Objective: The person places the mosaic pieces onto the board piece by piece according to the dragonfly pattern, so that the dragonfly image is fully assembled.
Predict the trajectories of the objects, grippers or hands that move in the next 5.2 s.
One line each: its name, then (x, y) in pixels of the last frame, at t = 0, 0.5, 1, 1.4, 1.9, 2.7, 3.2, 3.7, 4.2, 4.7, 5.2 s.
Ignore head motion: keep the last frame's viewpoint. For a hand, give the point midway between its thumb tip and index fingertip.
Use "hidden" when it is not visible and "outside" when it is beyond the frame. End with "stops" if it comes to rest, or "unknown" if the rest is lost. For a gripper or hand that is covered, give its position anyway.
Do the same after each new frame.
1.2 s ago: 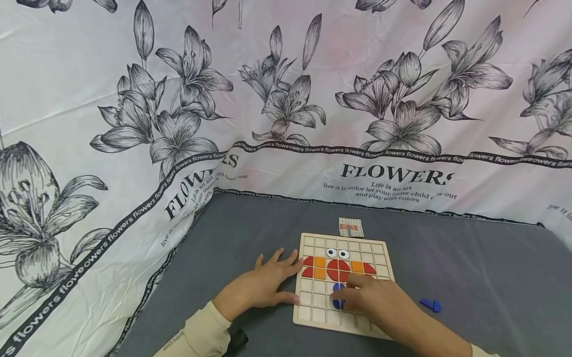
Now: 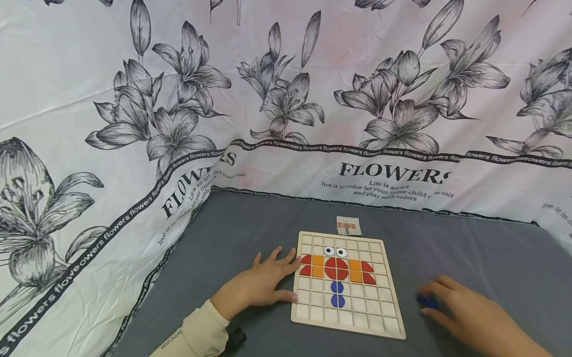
blue semicircle mosaic piece: (422, 299) (420, 302) hidden hidden hidden hidden (335, 313) stops
blue semicircle mosaic piece: (433, 303) (433, 303) (433, 303) (433, 303) (433, 303) (433, 303) (433, 303) (433, 303) (433, 303) (431, 300) (410, 281)
right hand: (419, 304) (421, 308) (416, 289) (393, 284) (339, 318) (339, 329) (341, 327) (369, 315) (425, 307) (428, 304) (410, 286)

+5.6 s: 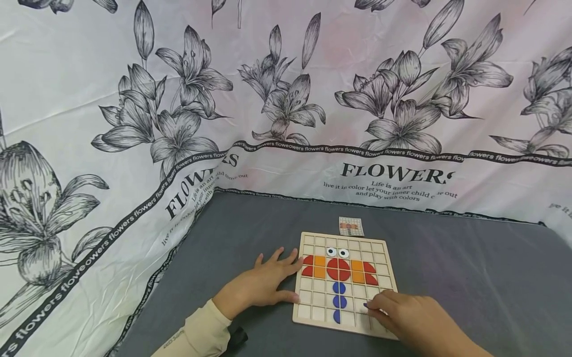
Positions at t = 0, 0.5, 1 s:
blue semicircle mosaic piece: (366, 305) (345, 316) hidden
right hand: (374, 313) (350, 326) unknown

